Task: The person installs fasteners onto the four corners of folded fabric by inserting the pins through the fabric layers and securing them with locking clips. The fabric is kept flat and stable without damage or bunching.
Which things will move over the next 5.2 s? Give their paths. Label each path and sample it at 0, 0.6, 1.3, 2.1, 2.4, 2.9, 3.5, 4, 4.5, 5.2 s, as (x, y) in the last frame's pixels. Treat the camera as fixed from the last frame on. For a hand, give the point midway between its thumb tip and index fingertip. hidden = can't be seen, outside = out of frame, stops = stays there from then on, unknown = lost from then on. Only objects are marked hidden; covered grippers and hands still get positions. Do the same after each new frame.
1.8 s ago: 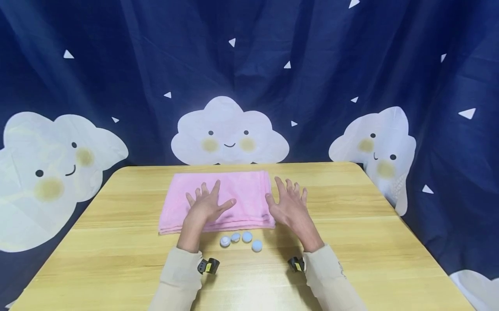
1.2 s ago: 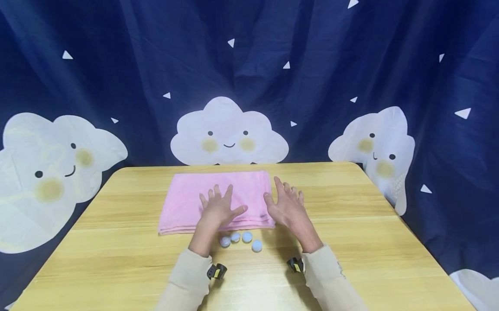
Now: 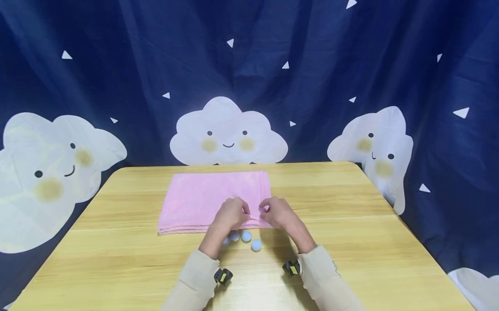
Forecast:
left hand: (247, 218) (245, 212) (251, 203) stops
right hand: (259, 213) (262, 210) (261, 202) (262, 201) (274, 195) (289, 211) (292, 220) (293, 220) (294, 216) (275, 203)

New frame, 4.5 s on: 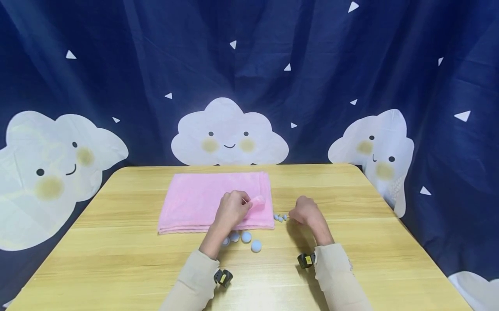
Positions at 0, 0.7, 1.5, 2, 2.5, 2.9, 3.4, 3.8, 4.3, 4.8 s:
right hand: (295, 217) (276, 204) (259, 211) (259, 210) (258, 210) stops

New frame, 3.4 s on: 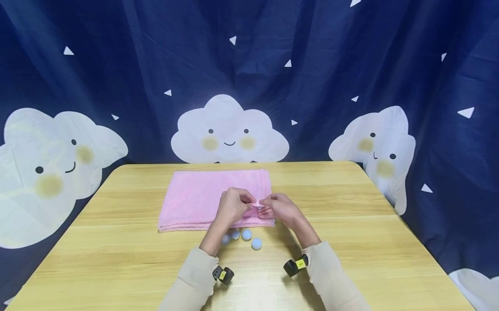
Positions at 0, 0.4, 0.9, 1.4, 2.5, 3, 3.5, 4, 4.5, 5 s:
round blue locking clip: (257, 244) (257, 244) (257, 244) (257, 244) hidden hidden (259, 230) (250, 198) (249, 191) (250, 189)
left hand: (251, 205) (252, 206) (252, 206) (252, 206) (263, 249) (259, 250) (260, 236) (255, 206) (252, 192) (250, 191)

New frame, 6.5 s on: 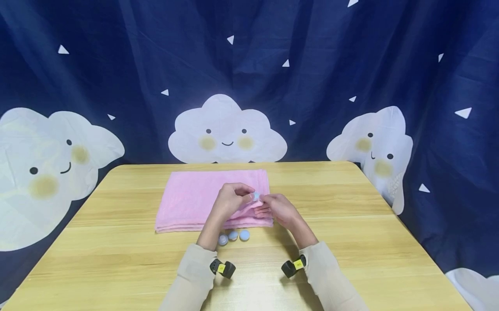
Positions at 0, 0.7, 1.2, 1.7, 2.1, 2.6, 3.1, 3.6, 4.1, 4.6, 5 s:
small blue fastener pin: hidden hidden hidden hidden (256, 202) (244, 185) (237, 185) (230, 184) (224, 184) stops
left hand: (253, 195) (253, 197) (254, 199) (251, 205) (249, 204) (236, 190) (225, 185) (223, 186) (246, 201) (250, 221) (247, 217)

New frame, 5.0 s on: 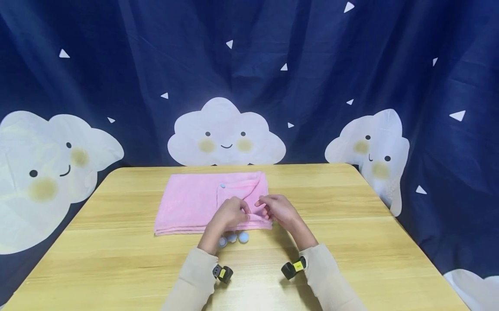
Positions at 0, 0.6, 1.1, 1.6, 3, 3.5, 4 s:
left hand: (246, 219) (243, 208) (248, 206) (250, 203) (246, 202) stops
right hand: (256, 203) (258, 210) (259, 203) (259, 202) (282, 219) (285, 222) (286, 220)

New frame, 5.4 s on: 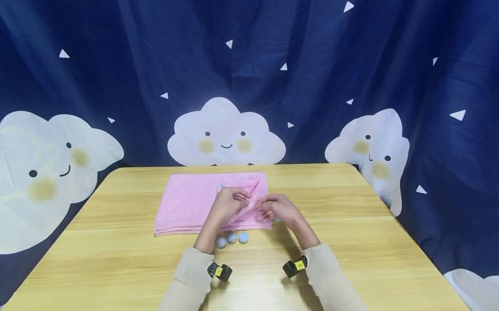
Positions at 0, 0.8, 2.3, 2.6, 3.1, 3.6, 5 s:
round blue locking clip: (243, 237) (243, 237) (243, 237) (243, 237) (243, 237) (246, 236) (247, 216)
left hand: (248, 202) (249, 204) (249, 205) (248, 203) (244, 222) (246, 241) (248, 220)

